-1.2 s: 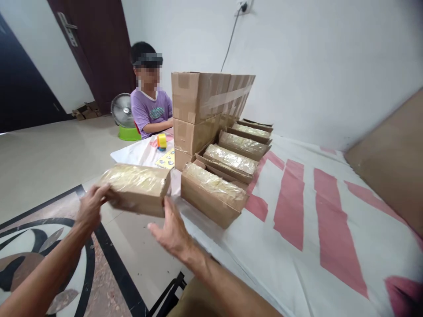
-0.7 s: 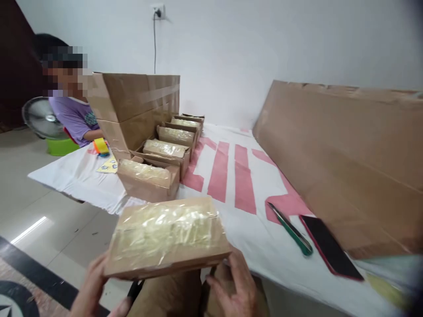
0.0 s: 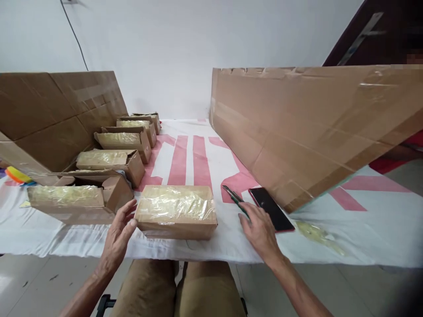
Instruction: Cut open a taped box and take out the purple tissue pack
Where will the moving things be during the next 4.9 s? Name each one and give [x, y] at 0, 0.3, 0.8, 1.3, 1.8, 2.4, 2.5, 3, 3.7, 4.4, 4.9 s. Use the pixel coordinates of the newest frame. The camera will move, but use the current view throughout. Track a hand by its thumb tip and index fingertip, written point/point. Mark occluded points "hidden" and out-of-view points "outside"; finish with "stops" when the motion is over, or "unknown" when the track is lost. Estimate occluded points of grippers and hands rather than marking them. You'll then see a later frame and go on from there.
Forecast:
small taped cardboard box: [176, 211] [182, 211] [185, 208] [181, 209] [177, 212] [175, 214] [176, 214] [184, 209] [181, 212] [181, 214] [181, 221]
green utility knife: [237, 202] [236, 199] [236, 194] [201, 185] [166, 195] [165, 196] [168, 198] [190, 196] [244, 197] [228, 208] [217, 206]
left hand: [135, 217]/[135, 201] [146, 207]/[143, 189] [145, 208]/[142, 189] [144, 203]/[139, 178] [146, 207]/[142, 181] [145, 208]/[142, 183] [145, 208]/[142, 184] [145, 209]/[144, 185] [146, 208]/[144, 185] [142, 221]/[141, 216] [118, 237]/[129, 224]
right hand: [241, 213]/[238, 205] [243, 206]/[244, 201] [239, 203]/[240, 195] [200, 189]/[201, 184] [172, 195]/[168, 192] [174, 197]/[171, 197] [177, 198]/[174, 199] [197, 192]/[201, 201] [245, 200]/[240, 200] [224, 208]/[218, 202] [204, 234]/[205, 235]

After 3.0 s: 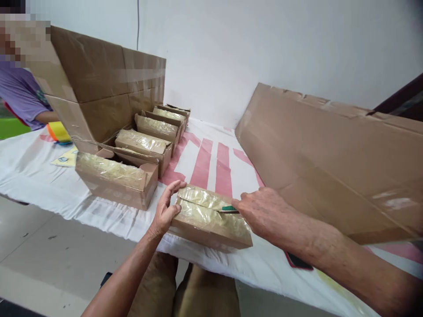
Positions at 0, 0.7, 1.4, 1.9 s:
small taped cardboard box: [211, 217] [208, 219] [209, 221] [206, 228]
green utility knife: [231, 210] [287, 227] [269, 234] [264, 230]
left hand: [178, 207]/[179, 182] [180, 206]/[180, 182] [180, 221]/[176, 213] [158, 230]/[173, 221]
right hand: [239, 208]/[241, 217] [290, 232]/[276, 228] [265, 233]/[253, 223] [245, 254]/[245, 255]

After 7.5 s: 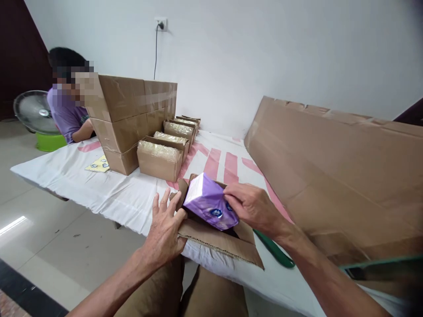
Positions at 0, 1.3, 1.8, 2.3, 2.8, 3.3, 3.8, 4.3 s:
small taped cardboard box: [215, 227] [215, 217] [215, 217] [215, 217] [216, 216] [212, 217] [194, 217] [196, 217]
purple tissue pack: [210, 202] [122, 181] [150, 171] [160, 172] stops
left hand: [176, 236]/[186, 223] [123, 187]/[96, 147] [145, 177]/[138, 160] [150, 192]/[140, 178] [189, 234]/[189, 203] [183, 218]/[184, 204] [167, 210]/[161, 195] [165, 207]/[165, 199]
right hand: [226, 195]/[221, 199] [212, 215]/[224, 164] unknown

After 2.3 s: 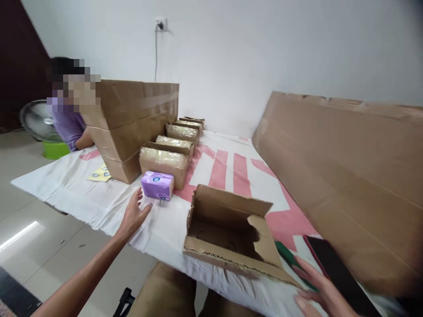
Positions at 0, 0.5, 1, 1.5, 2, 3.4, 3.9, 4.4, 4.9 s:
small taped cardboard box: [228, 233] [230, 235] [225, 237] [204, 236] [206, 236] [143, 199] [141, 200] [143, 195] [142, 194]
left hand: [152, 204]/[142, 188] [200, 260]/[197, 220] [191, 240]/[192, 220] [172, 229]/[164, 210] [170, 226]/[170, 214] [135, 232]/[119, 218] unknown
right hand: [294, 280]/[292, 251] [271, 292]/[268, 232] [258, 266]/[251, 236] [258, 236]/[259, 197] [233, 264]/[238, 227] [166, 235]/[176, 206] [165, 238]/[170, 209] [166, 236]/[171, 209] [169, 233]/[172, 209]

